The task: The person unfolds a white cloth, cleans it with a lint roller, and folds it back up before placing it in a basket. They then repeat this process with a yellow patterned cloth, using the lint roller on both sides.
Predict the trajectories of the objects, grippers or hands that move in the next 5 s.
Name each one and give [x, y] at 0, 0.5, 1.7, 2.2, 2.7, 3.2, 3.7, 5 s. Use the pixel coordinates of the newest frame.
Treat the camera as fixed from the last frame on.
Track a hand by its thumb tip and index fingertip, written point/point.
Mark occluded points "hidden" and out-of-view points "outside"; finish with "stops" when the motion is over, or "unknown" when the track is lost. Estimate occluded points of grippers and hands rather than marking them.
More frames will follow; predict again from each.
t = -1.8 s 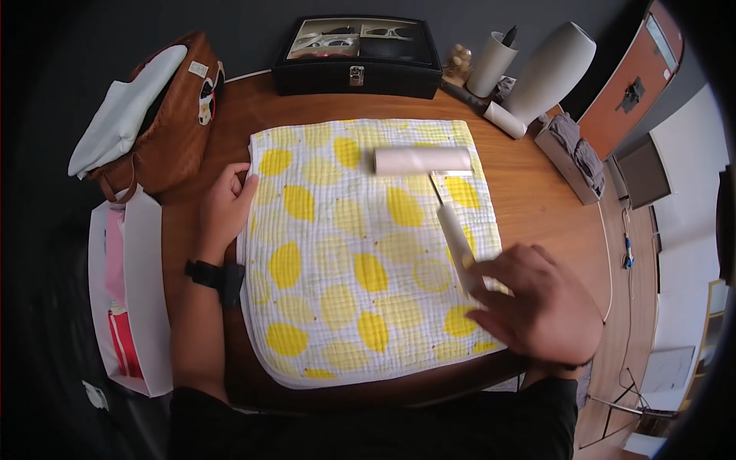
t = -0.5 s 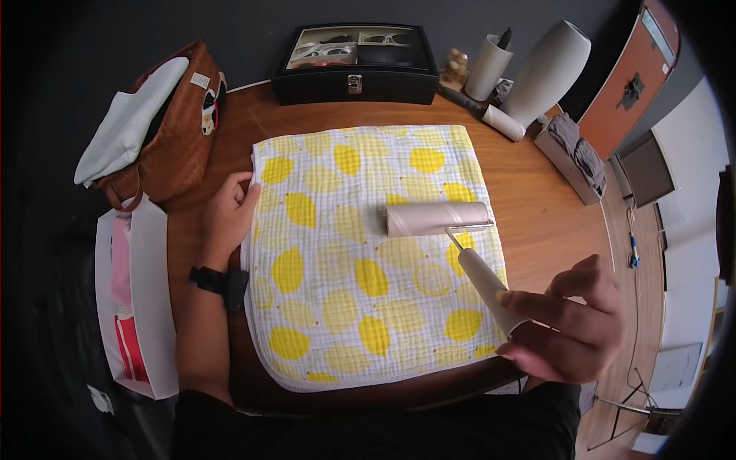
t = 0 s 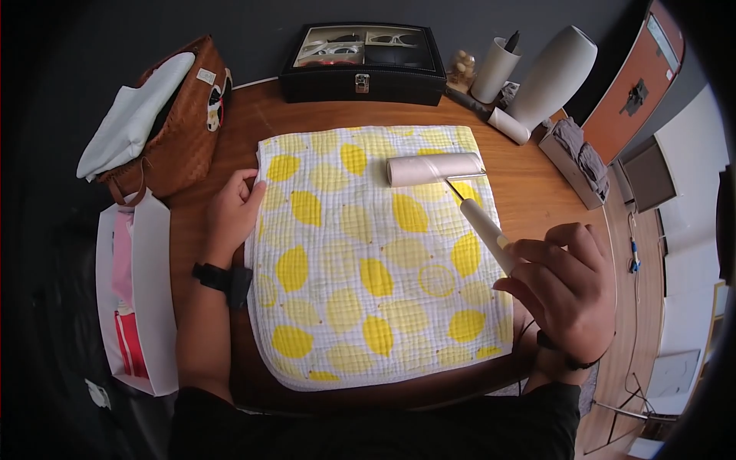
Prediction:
long-handled white lint roller: [449, 184] [440, 165] [429, 165] [428, 176] [427, 172] [414, 148] [414, 143] [492, 280]
right hand: [504, 291]/[527, 270] [476, 281]/[477, 253] [455, 278]/[439, 258] [446, 297]/[431, 276] [445, 289]/[425, 275] [411, 259]/[412, 255] [409, 258]/[412, 248] [569, 167]/[566, 168]

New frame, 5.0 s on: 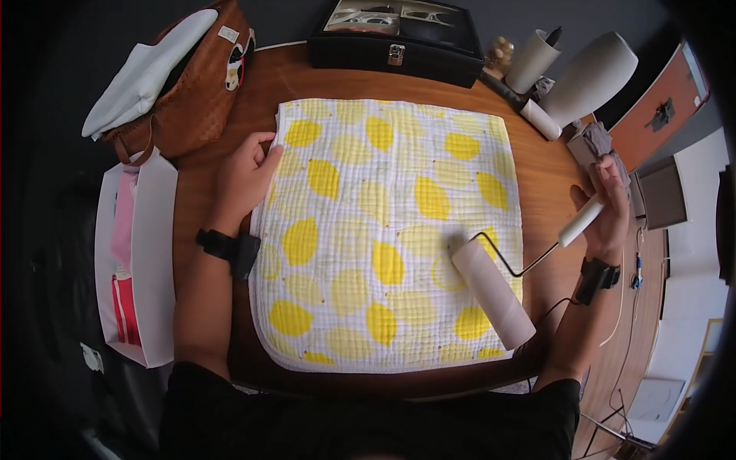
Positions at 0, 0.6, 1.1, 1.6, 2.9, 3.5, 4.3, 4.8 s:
long-handled white lint roller: [513, 276] [472, 298] [400, 333] [490, 257] [511, 229] [346, 326] [415, 268] [538, 204]
right hand: [604, 172]/[601, 173] [573, 185]/[566, 181] [519, 259]/[515, 257] [595, 168]/[593, 171] [580, 177]/[571, 185] [473, 269]/[457, 253] [493, 227]/[485, 225] [584, 171]/[580, 175]

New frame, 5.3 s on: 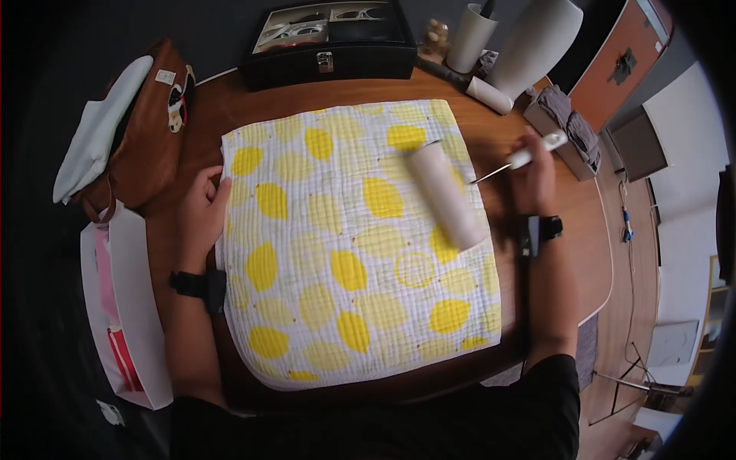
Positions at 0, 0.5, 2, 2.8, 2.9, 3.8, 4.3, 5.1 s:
long-handled white lint roller: [467, 186] [479, 156] [328, 248] [345, 226] [335, 230] [316, 207] [375, 267] [270, 165]
right hand: [530, 134]/[523, 136] [548, 133]/[537, 140] [412, 220]/[403, 205] [440, 192]/[440, 190] [435, 193]/[433, 194] [434, 237]/[426, 217] [487, 326]/[483, 290] [394, 236]/[386, 215]

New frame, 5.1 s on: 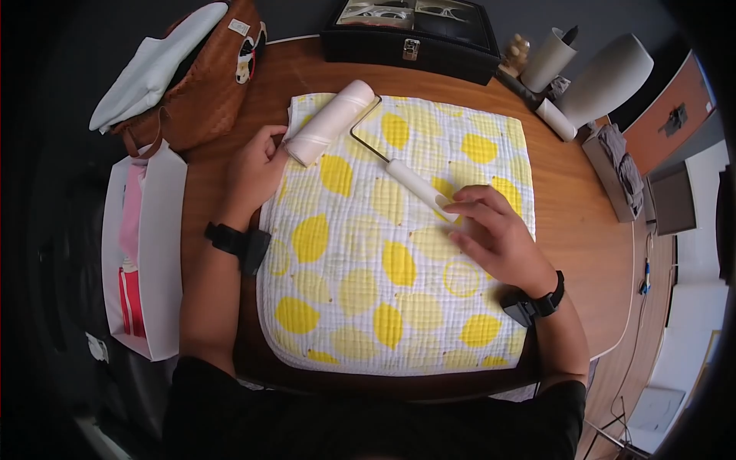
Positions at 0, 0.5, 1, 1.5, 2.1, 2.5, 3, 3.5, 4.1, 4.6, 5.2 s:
long-handled white lint roller: [351, 136] [387, 159] [530, 248] [495, 219] [511, 216] [561, 219] [603, 245] stops
yellow lemon-patterned cloth: [398, 237] [398, 237] [398, 237] [398, 237] [398, 237] [398, 237] [400, 230] [402, 224] [398, 289] [402, 279] [393, 215]
left hand: [288, 147]/[284, 135] [289, 142]/[284, 135] [290, 143]/[285, 134] [289, 143]/[284, 135] [288, 143]/[283, 135] [292, 145]/[281, 132] [303, 161]/[291, 147] [304, 119]/[304, 101] [230, 295]/[223, 290] [244, 313]/[270, 312] [374, 268]/[390, 211]
right hand: [458, 234]/[455, 212] [490, 254]/[496, 232] [543, 245]/[552, 225] [514, 235]/[521, 222] [552, 245]/[562, 232] [590, 234]/[597, 218] [510, 180]/[525, 149] [532, 158]/[523, 139] [584, 292]/[570, 302] [551, 290]/[531, 297] [420, 271]/[424, 211]

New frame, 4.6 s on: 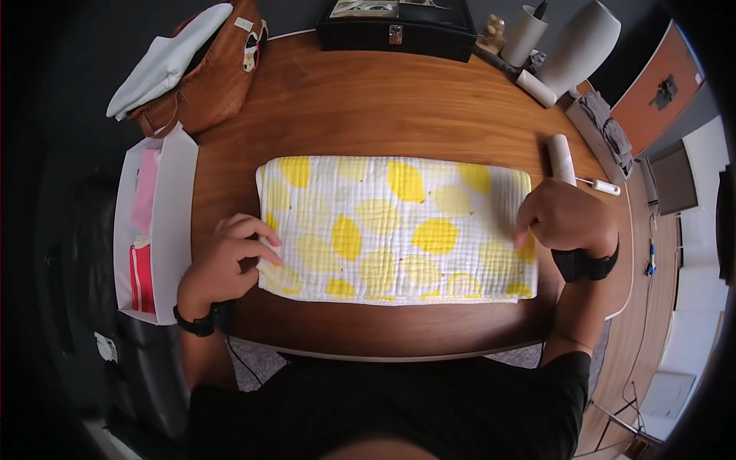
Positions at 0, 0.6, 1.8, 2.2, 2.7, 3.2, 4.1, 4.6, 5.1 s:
long-handled white lint roller: [572, 175] [572, 175] [575, 174] [575, 179] [583, 193] hidden [294, 67] [212, 105] [393, 103]
yellow lemon-patterned cloth: [397, 230] [388, 177] stops
left hand: [249, 262]/[274, 259] [369, 215]/[381, 162] [300, 129]/[298, 112] [303, 132]/[301, 118] [300, 125]/[299, 119] [294, 115]/[298, 113] [290, 112]/[297, 111] stops
right hand: [539, 228]/[521, 237] [410, 213]/[410, 159] [609, 161]/[607, 180] [603, 176]/[603, 195] [657, 184]/[650, 192] [553, 17]/[551, 58] [453, 26]/[457, 52] [382, 49]/[397, 78] [385, 142]/[392, 137]

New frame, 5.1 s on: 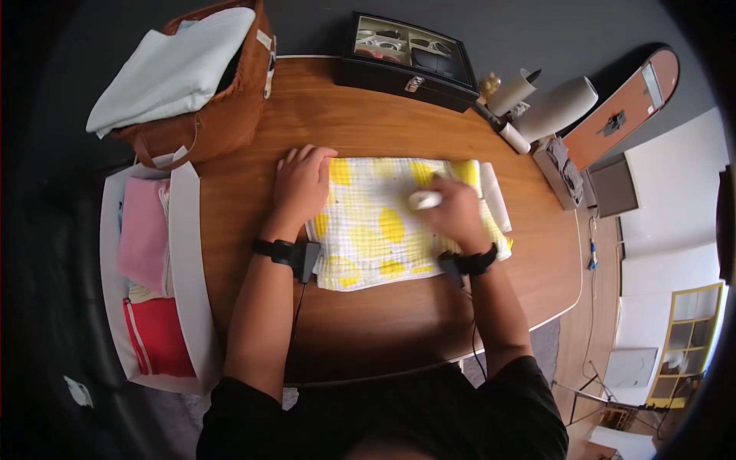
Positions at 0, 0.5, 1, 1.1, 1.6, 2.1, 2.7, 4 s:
long-handled white lint roller: [485, 199] [483, 206] [537, 163] [559, 181] [428, 149] [469, 184] [479, 193] [501, 188]
left hand: [325, 158]/[330, 156] [332, 162]/[331, 155] [334, 166]/[334, 155] [335, 167]/[333, 156] [375, 217]/[369, 183] [363, 218]/[363, 184] [358, 217]/[358, 184] [357, 216]/[352, 178]
right hand: [421, 197]/[427, 194] [411, 216]/[417, 205] [521, 153]/[527, 158] [558, 139]/[559, 157] [418, 144]/[427, 153] [406, 196]/[415, 192] [410, 186]/[415, 180] [441, 165]/[449, 163]

